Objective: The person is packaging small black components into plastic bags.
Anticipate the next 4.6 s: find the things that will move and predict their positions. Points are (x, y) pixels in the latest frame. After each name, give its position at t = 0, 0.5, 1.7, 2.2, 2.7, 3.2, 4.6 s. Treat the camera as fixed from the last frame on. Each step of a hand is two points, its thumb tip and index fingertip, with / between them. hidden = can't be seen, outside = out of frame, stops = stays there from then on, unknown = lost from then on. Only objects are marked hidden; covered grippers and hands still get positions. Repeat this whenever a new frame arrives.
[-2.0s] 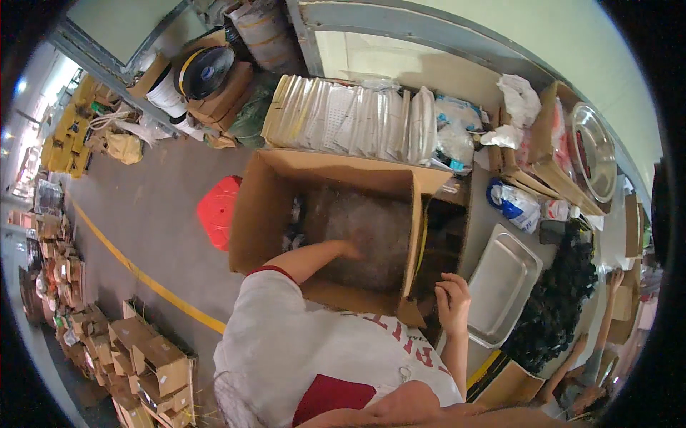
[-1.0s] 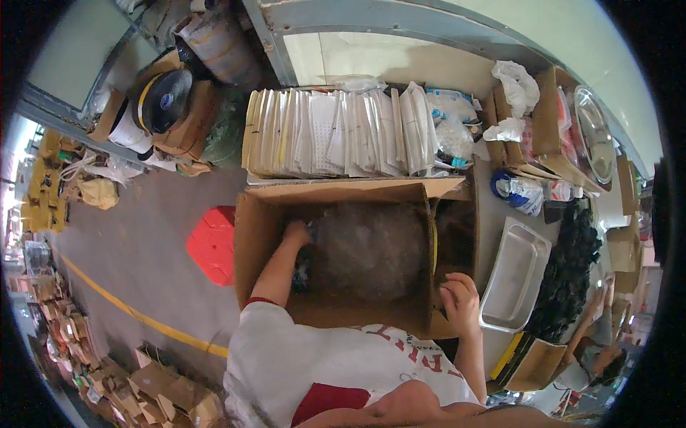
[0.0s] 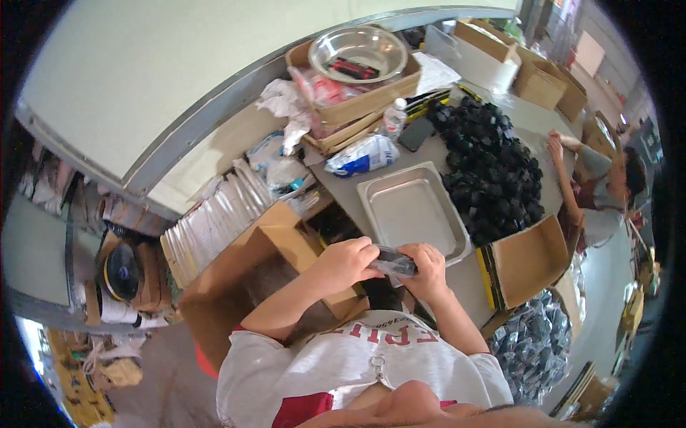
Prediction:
clear plastic bag of black parts: (392, 262) (458, 250) (479, 237) (488, 222) (486, 239) (501, 234) (518, 147)
left hand: (378, 274)/(371, 258) (440, 245)/(420, 240) (457, 208)/(453, 217) (452, 206)/(450, 214) (465, 217)/(462, 221) (469, 210)/(465, 212) (335, 235)/(334, 237)
right hand: (399, 269)/(403, 251) (450, 263)/(458, 241) (490, 223)/(481, 231) (503, 213)/(504, 210) (495, 223)/(497, 223) (509, 221)/(511, 223) (538, 120)/(543, 126)

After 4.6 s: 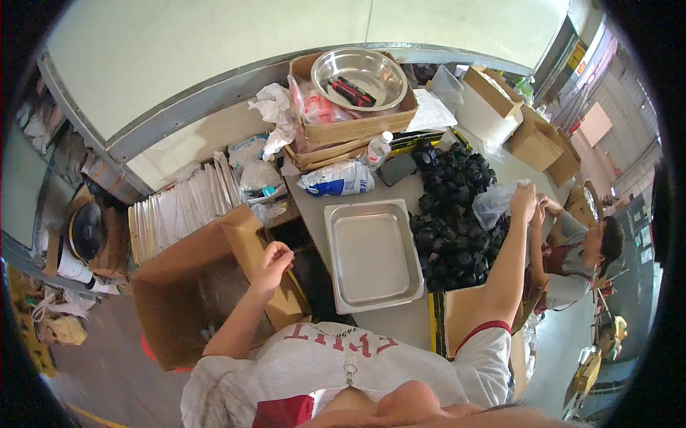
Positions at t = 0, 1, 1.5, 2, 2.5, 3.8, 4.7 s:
clear plastic bag of black parts: hidden (217, 337) (219, 335) (196, 312) (292, 277) (385, 308) (388, 313)
left hand: (289, 251)/(288, 252) (216, 313)/(213, 306) (234, 318)/(230, 315) (198, 322)/(209, 305) (273, 268)/(276, 256) (375, 302)/(367, 291) (370, 298)/(369, 295)
right hand: (520, 182)/(525, 189) (292, 298)/(290, 293) (297, 303)/(297, 298) (264, 311)/(261, 302) (307, 295)/(313, 275) (410, 289)/(403, 290) (390, 305)/(387, 293)

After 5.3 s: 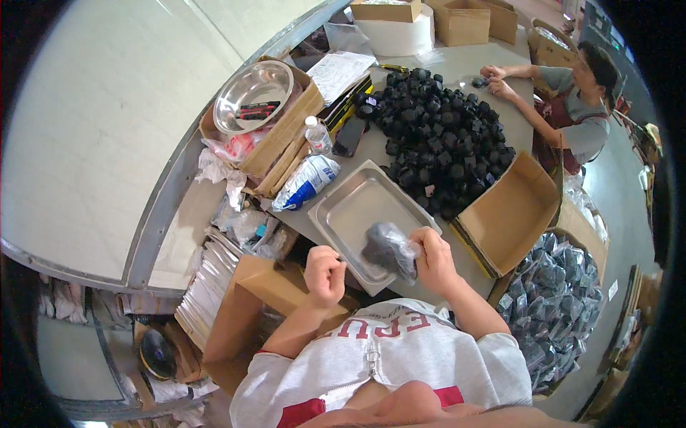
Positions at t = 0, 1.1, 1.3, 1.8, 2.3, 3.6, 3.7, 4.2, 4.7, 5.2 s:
clear plastic bag of black parts: (390, 250) (382, 251) (386, 253) (413, 178) (445, 110) (238, 306) (235, 320) hidden hidden hidden
clear plastic bag of black parts: hidden hidden hidden hidden hidden (270, 381) (270, 381) (267, 371) (263, 360) (260, 349)
left hand: (344, 259)/(339, 262) (369, 241)/(375, 253) (355, 235)/(364, 244) (346, 219)/(353, 218) (327, 264)/(329, 267) (261, 310)/(244, 306) (253, 324)/(237, 323) (304, 357)/(304, 359) (317, 359)/(316, 362) (274, 361)/(275, 366)
right hand: (414, 250)/(414, 243) (393, 243)/(399, 237) (412, 230)/(415, 223) (442, 169)/(421, 167) (450, 86)/(454, 88) (325, 313)/(316, 304) (334, 296)/(330, 290) (343, 292)/(342, 291) (343, 296)/(345, 293) (312, 322)/(308, 319)

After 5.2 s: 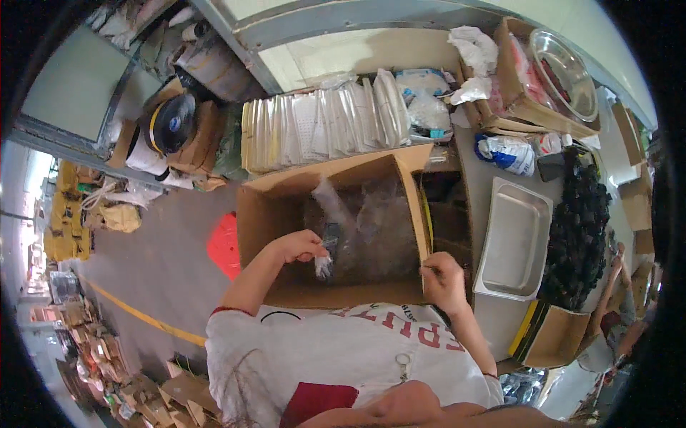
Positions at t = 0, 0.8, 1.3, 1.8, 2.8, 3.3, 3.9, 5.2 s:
clear plastic bag of black parts: (330, 233) (527, 308) (574, 325) (576, 334) (566, 323) (558, 332) (550, 332) (604, 239)
left hand: (325, 253)/(318, 257) (514, 293)/(503, 278) (573, 272)/(565, 274) (568, 309)/(560, 301) (557, 306)/(556, 306) (555, 301)/(551, 298) (542, 317)/(540, 316) (484, 292)/(488, 274)
right hand: (427, 270)/(429, 265) (527, 307)/(521, 277) (567, 329)/(568, 303) (567, 335)/(569, 312) (550, 318)/(562, 312) (551, 329)/(553, 331) (538, 330)/(545, 331) (611, 239)/(610, 245)

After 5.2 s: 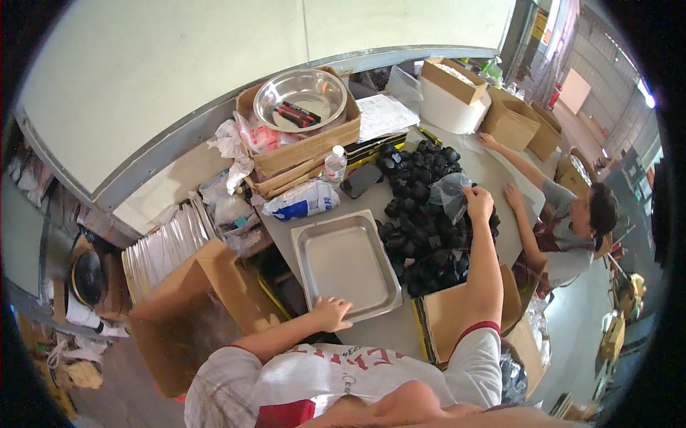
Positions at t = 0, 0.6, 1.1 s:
clear plastic bag of black parts: (450, 195) (474, 183) (357, 239)
left hand: (349, 324)/(348, 307) (354, 339)/(363, 324) (339, 290)/(343, 268)
right hand: (465, 187)/(471, 192) (507, 158)/(508, 166) (367, 289)/(362, 280)

